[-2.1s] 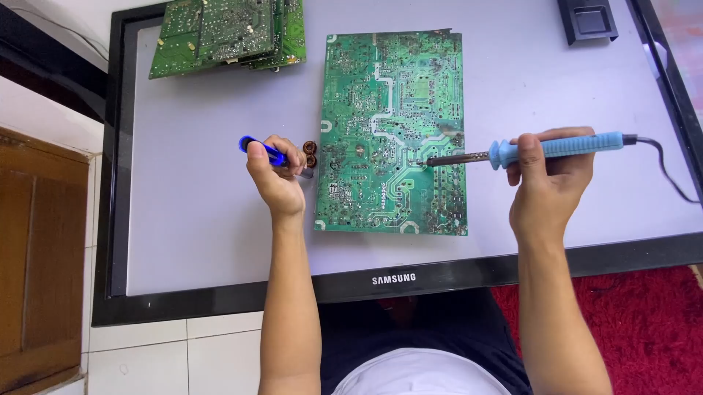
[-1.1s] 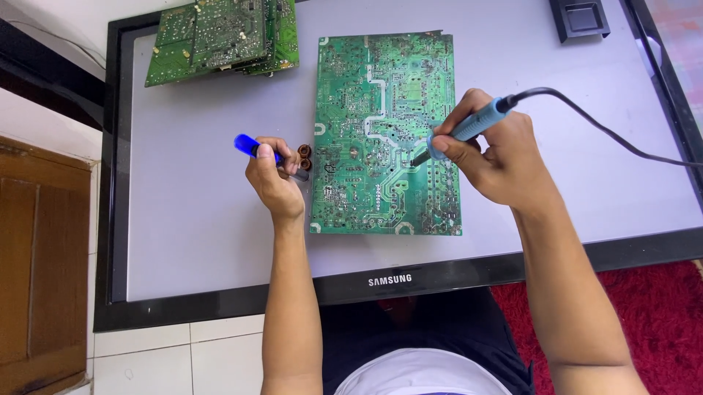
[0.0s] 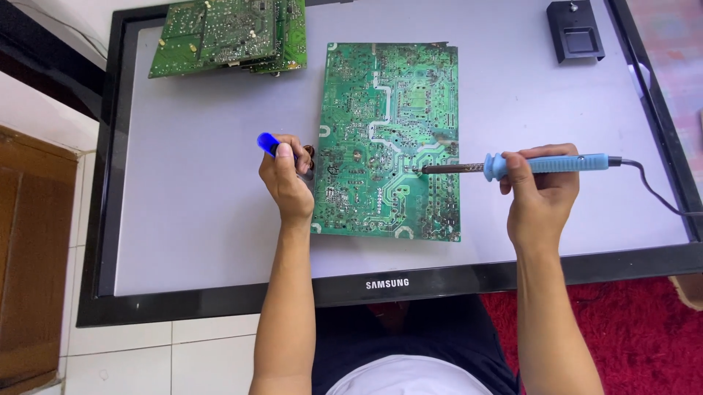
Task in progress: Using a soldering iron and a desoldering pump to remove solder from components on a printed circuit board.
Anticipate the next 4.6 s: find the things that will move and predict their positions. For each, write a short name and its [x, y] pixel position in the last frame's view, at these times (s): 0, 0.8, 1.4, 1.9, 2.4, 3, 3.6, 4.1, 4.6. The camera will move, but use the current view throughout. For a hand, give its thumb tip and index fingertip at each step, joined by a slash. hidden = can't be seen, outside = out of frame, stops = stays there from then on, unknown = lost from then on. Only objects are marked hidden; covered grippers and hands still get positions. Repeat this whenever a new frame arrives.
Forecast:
light blue soldering iron: [516, 166] [488, 141] [493, 137] [500, 114] [517, 151] [519, 160] [519, 152] [515, 166] [516, 179]
right hand: [512, 152]/[527, 159] [462, 134]/[479, 134] [470, 130]/[489, 129] [488, 98]/[503, 100] [526, 132]/[533, 143] [532, 142]/[536, 154] [528, 136]/[536, 145] [519, 158]/[533, 159] [526, 175]/[534, 174]

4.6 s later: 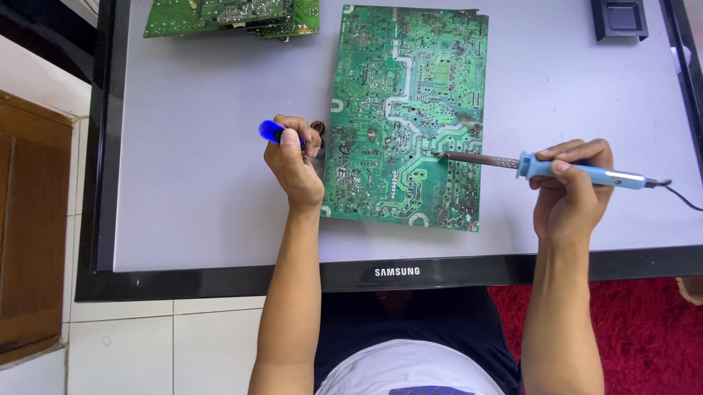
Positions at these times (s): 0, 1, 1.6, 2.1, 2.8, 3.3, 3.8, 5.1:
light blue soldering iron: [544, 168] [532, 191] [538, 182] [536, 175] [551, 172] [551, 166] [546, 169] [553, 161]
blue and silver desoldering pump: [294, 140] [295, 142] [295, 142] [296, 143] [294, 142] [295, 140] [292, 141] [305, 115]
left hand: [290, 132]/[307, 141] [290, 132]/[307, 141] [290, 135]/[307, 142] [292, 134]/[309, 143] [289, 134]/[305, 142] [290, 133]/[307, 141] [288, 133]/[304, 141] [293, 101]/[303, 107]
right hand: [556, 165]/[566, 163] [543, 196]/[551, 197] [552, 182]/[557, 185] [551, 173]/[560, 179] [564, 167]/[575, 173] [564, 160]/[572, 166] [559, 163]/[569, 169] [553, 151]/[564, 159]

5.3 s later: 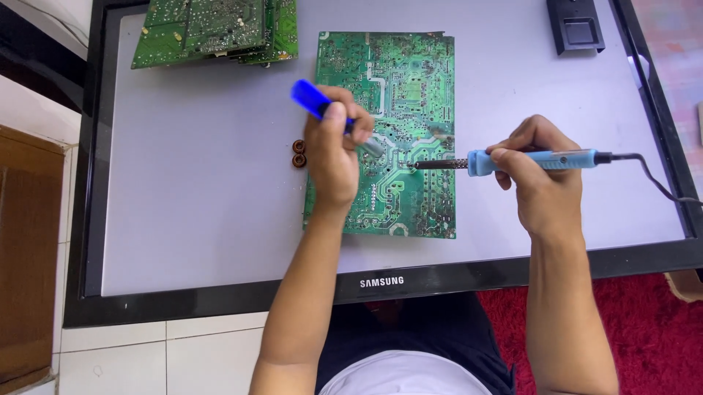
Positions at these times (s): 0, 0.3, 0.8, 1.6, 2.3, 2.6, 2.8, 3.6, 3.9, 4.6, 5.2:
light blue soldering iron: [503, 161] [494, 151] [487, 144] [539, 194] [509, 147] [474, 149] [464, 155] [475, 143] [472, 145] [465, 146] [447, 168]
blue and silver desoldering pump: [345, 123] [361, 122] [375, 124] [399, 124] [248, 130] [272, 139] [275, 148] [288, 156] [231, 128] [265, 146] [271, 143]
left hand: [340, 107]/[353, 114] [355, 105]/[367, 113] [370, 107]/[382, 114] [422, 122]/[422, 124] [252, 103]/[242, 103] [273, 112]/[270, 111] [263, 116]/[280, 119] [276, 120]/[293, 117] [206, 93]/[230, 96] [232, 135]/[284, 148] [243, 124]/[281, 136]
right hand: [497, 154]/[511, 161] [483, 142]/[497, 150] [470, 140]/[488, 148] [539, 190]/[552, 193] [514, 140]/[522, 139] [500, 140]/[491, 144] [492, 150]/[485, 151] [504, 131]/[496, 136] [492, 132]/[489, 138] [481, 137]/[485, 140] [457, 164]/[468, 168]

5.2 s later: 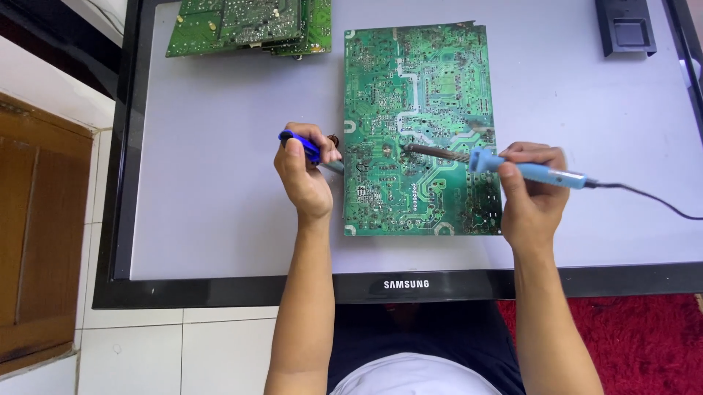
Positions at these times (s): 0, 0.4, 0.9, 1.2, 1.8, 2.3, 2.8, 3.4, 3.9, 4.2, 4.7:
light blue soldering iron: [497, 165] [501, 177] [462, 204] [455, 206] [459, 203] [500, 177] [504, 179] [504, 175] [512, 171] [513, 172] [503, 168]
left hand: [289, 139]/[323, 146] [277, 138]/[329, 152] [276, 144]/[326, 161] [278, 142]/[326, 162] [276, 141]/[320, 161] [274, 138]/[320, 159] [272, 139]/[321, 159] [273, 141]/[320, 160] [281, 142]/[322, 161] [281, 133]/[320, 154] [298, 127]/[325, 134]
right hand: [510, 160]/[520, 163] [512, 174]/[518, 172] [462, 211]/[462, 210] [452, 219]/[450, 221] [457, 212]/[454, 218] [508, 181]/[504, 176] [512, 187]/[506, 179] [513, 180]/[506, 173] [521, 176]/[519, 171] [521, 174]/[517, 171] [511, 171]/[508, 168]

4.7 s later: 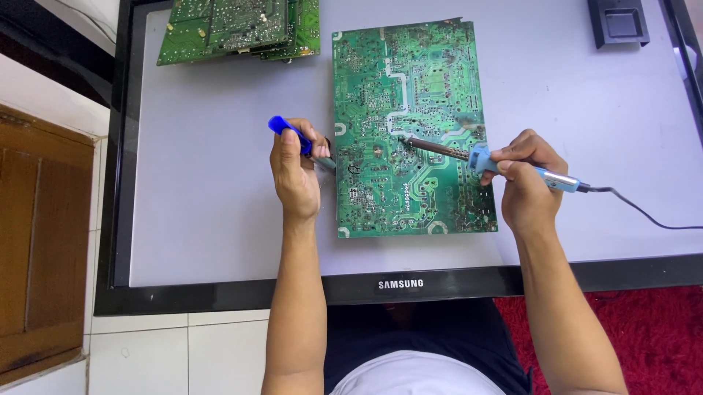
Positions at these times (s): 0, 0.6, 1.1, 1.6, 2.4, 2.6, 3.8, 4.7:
light blue soldering iron: [493, 163] [493, 167] [493, 164] [495, 161] [489, 132] [479, 129] [497, 130] [510, 175]
blue and silver desoldering pump: [306, 148] [306, 148] [311, 148] [295, 123] [361, 103] [356, 101] [355, 106] [377, 103]
left hand: [285, 131]/[313, 137] [287, 129]/[312, 135] [298, 129]/[319, 133] [272, 108]/[281, 88] [352, 85]/[359, 70] [343, 84]/[351, 71] [343, 87]/[355, 71] [369, 81]/[382, 60]
right hand: [501, 166]/[498, 163] [500, 173]/[495, 167] [502, 167]/[494, 162] [502, 162]/[496, 157] [486, 127]/[482, 137] [478, 124]/[479, 136] [507, 121]/[504, 127] [515, 166]/[514, 166]

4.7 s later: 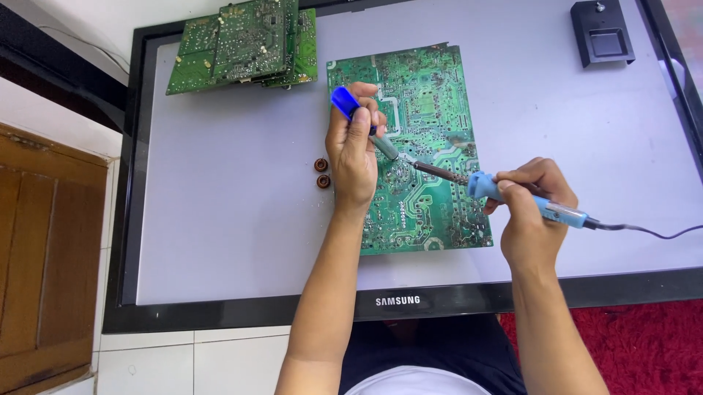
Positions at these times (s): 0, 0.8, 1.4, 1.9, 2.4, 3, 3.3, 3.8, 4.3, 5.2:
light blue soldering iron: [499, 192] [507, 171] [490, 170] [496, 171] [488, 187] [483, 189] [487, 189] [488, 155] [474, 122] [499, 137]
blue and silver desoldering pump: [368, 127] [347, 129] [289, 170] [293, 172] [297, 171] [300, 169] [308, 163] [312, 163] [311, 160] [307, 167]
left hand: [360, 108]/[371, 88] [362, 119]/[352, 101] [255, 163]/[291, 165] [266, 159]/[302, 175] [273, 160]/[305, 176] [276, 157]/[307, 173] [302, 152]/[323, 156] [310, 154]/[326, 154] [309, 153]/[325, 157] [303, 159]/[320, 163]
right hand: [503, 183]/[502, 183] [516, 164]/[518, 164] [496, 162]/[496, 164] [503, 165]/[504, 166] [497, 183]/[499, 184] [490, 186]/[492, 185] [492, 186]/[493, 185] [493, 143]/[490, 143] [480, 106]/[480, 109] [516, 115]/[521, 124]

